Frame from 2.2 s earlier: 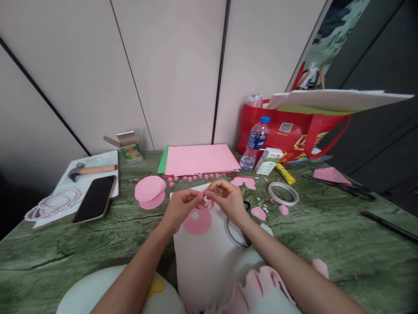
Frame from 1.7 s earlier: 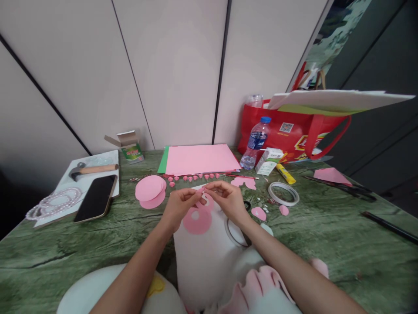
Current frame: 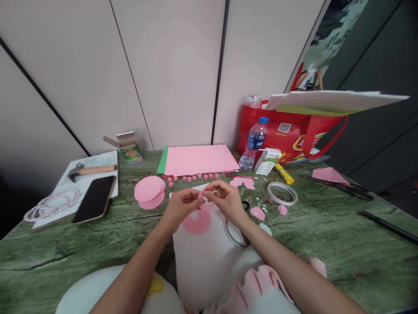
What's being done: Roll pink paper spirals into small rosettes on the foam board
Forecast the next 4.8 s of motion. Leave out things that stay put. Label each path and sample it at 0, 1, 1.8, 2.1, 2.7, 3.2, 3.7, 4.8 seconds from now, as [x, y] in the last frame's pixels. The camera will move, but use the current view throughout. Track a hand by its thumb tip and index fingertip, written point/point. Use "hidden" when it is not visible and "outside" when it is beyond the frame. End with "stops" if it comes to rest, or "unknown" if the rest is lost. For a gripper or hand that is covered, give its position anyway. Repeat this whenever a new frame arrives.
left hand: [206, 200]/[207, 198] [206, 198]/[205, 195] [202, 194]/[204, 194] [199, 193]/[202, 194] [203, 196]/[203, 198] [198, 192]/[198, 190] [199, 190]/[197, 186] [204, 199]/[203, 197]
right hand: [205, 194]/[206, 190] [204, 196]/[207, 192] [203, 195]/[205, 190] [205, 194]/[203, 190] [202, 199]/[206, 198] [201, 201]/[200, 200] [202, 200]/[202, 201] [204, 193]/[207, 189]

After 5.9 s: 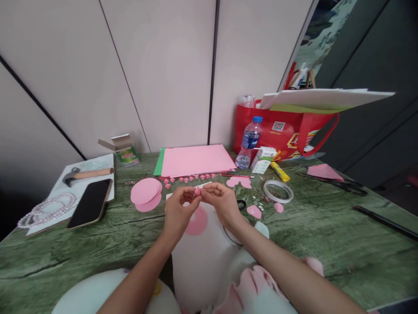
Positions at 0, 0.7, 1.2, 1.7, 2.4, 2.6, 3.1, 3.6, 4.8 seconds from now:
pink paper spiral rosette: [199, 191] [197, 196] [195, 195] [196, 197] [197, 197] [197, 198] [201, 201] [203, 203] [200, 196]
left hand: [200, 197]/[197, 191] [198, 199]/[201, 195] [198, 198]/[198, 195] [200, 198]/[198, 195] [200, 198]/[198, 195] [201, 200]/[200, 197] [202, 206]/[205, 201] [205, 206]/[208, 204] [202, 200]/[202, 194]
right hand: [201, 192]/[205, 188] [199, 196]/[199, 194] [219, 204]/[216, 207] [218, 210]/[216, 212] [217, 210]/[216, 213] [217, 210]/[217, 215] [205, 198]/[207, 204] [205, 202]/[208, 206] [204, 194]/[204, 197]

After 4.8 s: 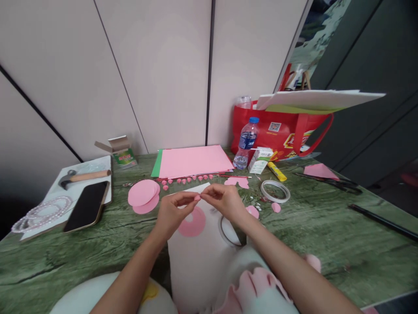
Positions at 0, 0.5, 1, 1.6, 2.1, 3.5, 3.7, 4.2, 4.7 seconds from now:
right hand: [202, 196]/[202, 199] [202, 196]/[199, 198] [204, 197]/[199, 201] [205, 197]/[199, 199] [206, 197]/[200, 198] [205, 196]/[200, 195] [205, 193]/[199, 192] [204, 194]/[198, 195] [203, 191]/[201, 190]

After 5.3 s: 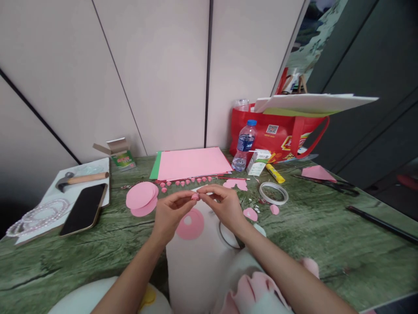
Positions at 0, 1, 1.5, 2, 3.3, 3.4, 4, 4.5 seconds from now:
left hand: [197, 203]/[195, 194] [197, 204]/[200, 200] [197, 205]/[202, 201] [196, 205]/[197, 198] [191, 199]/[192, 195] [191, 199]/[192, 196] [196, 204]/[198, 201] [193, 201]/[193, 194]
right hand: [201, 195]/[198, 194] [203, 198]/[197, 199] [201, 199]/[195, 200] [202, 197]/[197, 201] [202, 201]/[194, 201] [202, 200]/[196, 201] [203, 199]/[198, 202] [198, 198]/[189, 196]

